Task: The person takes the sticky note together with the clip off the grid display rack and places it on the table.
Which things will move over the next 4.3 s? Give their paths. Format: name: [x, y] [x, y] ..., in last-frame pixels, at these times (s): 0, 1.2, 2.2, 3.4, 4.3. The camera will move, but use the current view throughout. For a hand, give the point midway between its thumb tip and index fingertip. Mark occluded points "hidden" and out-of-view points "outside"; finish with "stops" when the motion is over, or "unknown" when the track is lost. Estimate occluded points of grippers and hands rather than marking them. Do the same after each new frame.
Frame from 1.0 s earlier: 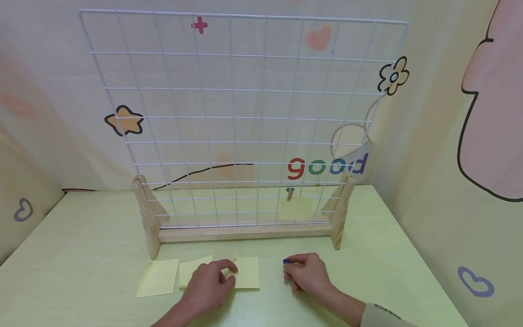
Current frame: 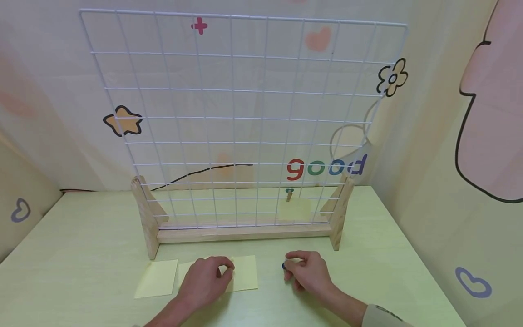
left hand: [238, 263] [271, 235] [286, 219] [284, 218] [283, 221]
right hand: [285, 253] [296, 209] [289, 188] stops

